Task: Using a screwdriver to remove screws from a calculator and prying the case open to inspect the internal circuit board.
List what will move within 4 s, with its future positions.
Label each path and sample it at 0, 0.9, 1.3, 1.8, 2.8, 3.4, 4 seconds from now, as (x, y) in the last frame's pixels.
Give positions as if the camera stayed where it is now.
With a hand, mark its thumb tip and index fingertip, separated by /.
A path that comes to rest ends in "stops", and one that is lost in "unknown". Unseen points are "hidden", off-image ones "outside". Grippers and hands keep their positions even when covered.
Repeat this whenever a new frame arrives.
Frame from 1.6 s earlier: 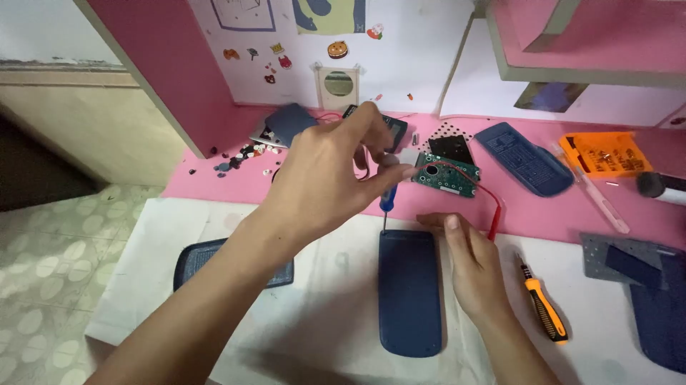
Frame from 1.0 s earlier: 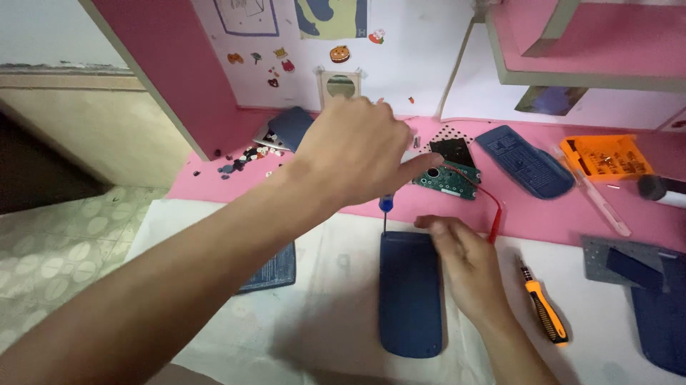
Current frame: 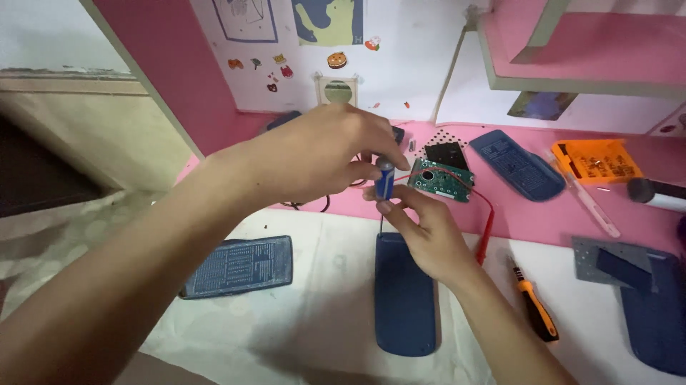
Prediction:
blue-handled screwdriver: (384, 188) (332, 116) (326, 163) (330, 176) stops
orange and black screwdriver: (533, 302) (533, 302) (533, 302) (533, 302) (460, 263) (455, 263) (443, 259)
left hand: (375, 165)/(400, 171) (321, 63)/(277, 106) (303, 164)/(291, 167) (409, 358)/(404, 274) (410, 332)/(392, 260) (411, 329)/(392, 259) (407, 324)/(389, 255)
right hand: (382, 199)/(366, 196) (482, 186)/(435, 183) (489, 181)/(436, 183) (523, 315)/(557, 290) (453, 270)/(464, 249) (446, 269)/(458, 250) (433, 266)/(456, 228)

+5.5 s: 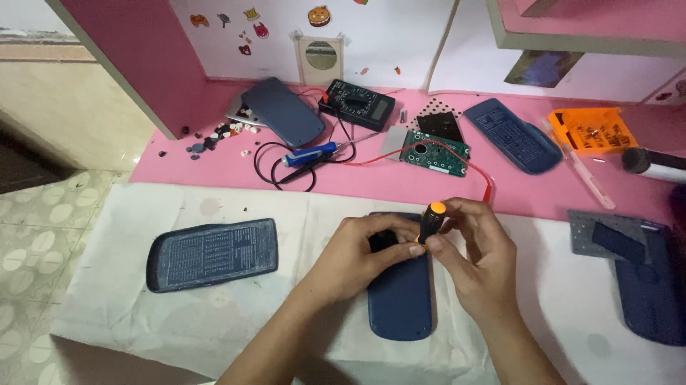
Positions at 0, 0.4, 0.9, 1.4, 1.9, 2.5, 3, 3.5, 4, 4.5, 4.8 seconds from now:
left hand: (423, 251)/(426, 233) (421, 247)/(426, 239) (425, 254)/(422, 243) (408, 231)/(417, 228) (402, 234)/(415, 228) (402, 234)/(416, 227) (403, 242)/(424, 231) (419, 255)/(428, 240) (425, 256)/(427, 241) (424, 260)/(419, 241) (416, 244)/(421, 238)
right hand: (434, 237)/(444, 207) (440, 233)/(432, 214) (427, 240)/(452, 212) (439, 236)/(453, 213) (440, 235)/(457, 210) (439, 237)/(453, 213) (434, 243)/(444, 216) (441, 240)/(429, 212) (437, 244)/(442, 220) stops

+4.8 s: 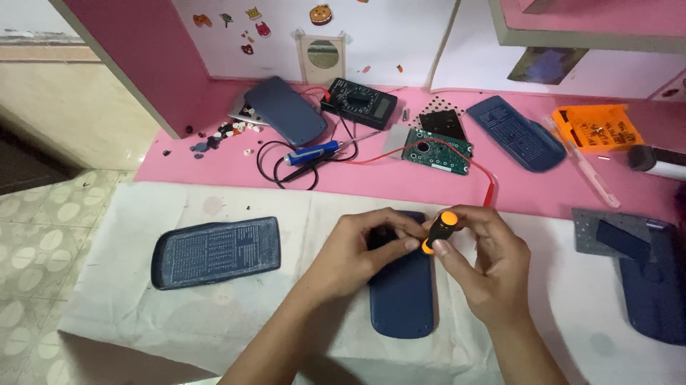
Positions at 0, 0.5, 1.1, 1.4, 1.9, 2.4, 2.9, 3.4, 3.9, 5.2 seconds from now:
orange and black screwdriver: (438, 233) (447, 226) (444, 228) (452, 225) (476, 216) (477, 216) (487, 213) (488, 213) (487, 213) (477, 199)
tiny black screw: hidden hidden hidden hidden (419, 242) (419, 243) (321, 223) (243, 208) stops
left hand: (417, 242)/(422, 236) (405, 230)/(415, 226) (407, 232)/(415, 227) (401, 237)/(417, 227) (416, 245)/(415, 224) (418, 246)/(417, 217) (353, 236)/(351, 194) (235, 211)/(228, 173) (240, 209)/(235, 178) (388, 248)/(387, 207)
right hand: (437, 242)/(446, 214) (447, 233)/(458, 207) (445, 234)/(451, 212) (454, 233)/(464, 208) (489, 223)/(495, 204) (489, 223)/(498, 203) (499, 221)/(510, 201) (500, 218)/(510, 198) (499, 218)/(510, 200) (482, 204)/(509, 175)

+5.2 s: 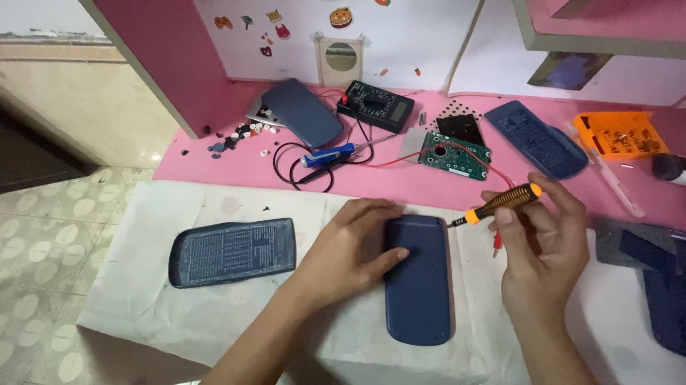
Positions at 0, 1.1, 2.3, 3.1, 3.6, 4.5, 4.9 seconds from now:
orange and black screwdriver: (497, 205) (417, 181) (405, 189) (402, 186) (400, 188) stops
left hand: (405, 253)/(404, 210) (410, 252)/(384, 214) (409, 251)/(386, 215) (398, 205)/(404, 190) (395, 203)/(399, 188) (394, 212)/(397, 192) (398, 218)/(393, 195)
right hand: (503, 210)/(532, 181) (417, 186)/(433, 150) (406, 195)/(415, 154) (401, 196)/(407, 150) (404, 190)/(409, 173) (402, 193)/(405, 177) (393, 203)/(417, 165)

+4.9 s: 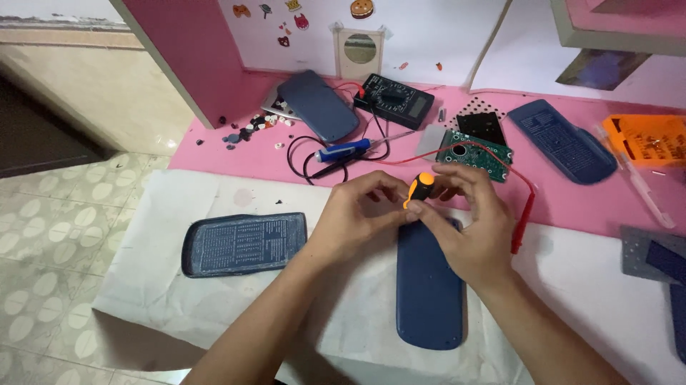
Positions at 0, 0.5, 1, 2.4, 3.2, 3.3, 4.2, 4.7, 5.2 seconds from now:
orange and black screwdriver: (418, 191) (418, 191) (419, 191) (457, 175) (469, 170) (470, 171) (453, 191) (429, 222) (430, 222)
tiny black screw: hidden hidden hidden (405, 206) (279, 200) stops
left hand: (415, 218)/(412, 195) (411, 215)/(412, 197) (414, 220)/(406, 200) (405, 212)/(400, 203) (271, 201)/(268, 196) (270, 202)/(268, 196) (389, 234)/(399, 220) (415, 223)/(415, 212) (415, 224)/(413, 210)
right hand: (412, 203)/(438, 165) (427, 195)/(423, 163) (412, 204)/(428, 177) (465, 177)/(466, 165) (478, 170)/(481, 162) (479, 171)/(481, 161) (454, 197)/(467, 163) (428, 225)/(430, 187) (433, 226)/(433, 188)

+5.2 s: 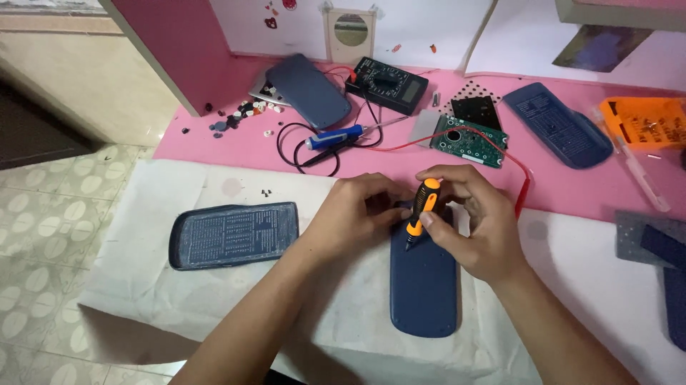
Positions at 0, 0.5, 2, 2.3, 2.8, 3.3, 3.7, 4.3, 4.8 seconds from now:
left hand: (407, 213)/(405, 199) (407, 213)/(405, 197) (414, 246)/(416, 228) (417, 244)/(417, 222) (418, 246)/(419, 227) (420, 239)/(426, 227) (420, 244)/(421, 227) (419, 247)/(414, 225) (415, 243)/(422, 225)
right hand: (425, 214)/(425, 175) (425, 214)/(424, 176) (417, 236)/(413, 189) (413, 229)/(423, 201) (409, 232)/(429, 192) (424, 213)/(416, 189) (414, 222)/(415, 194) (412, 222)/(421, 179) (424, 217)/(423, 186)

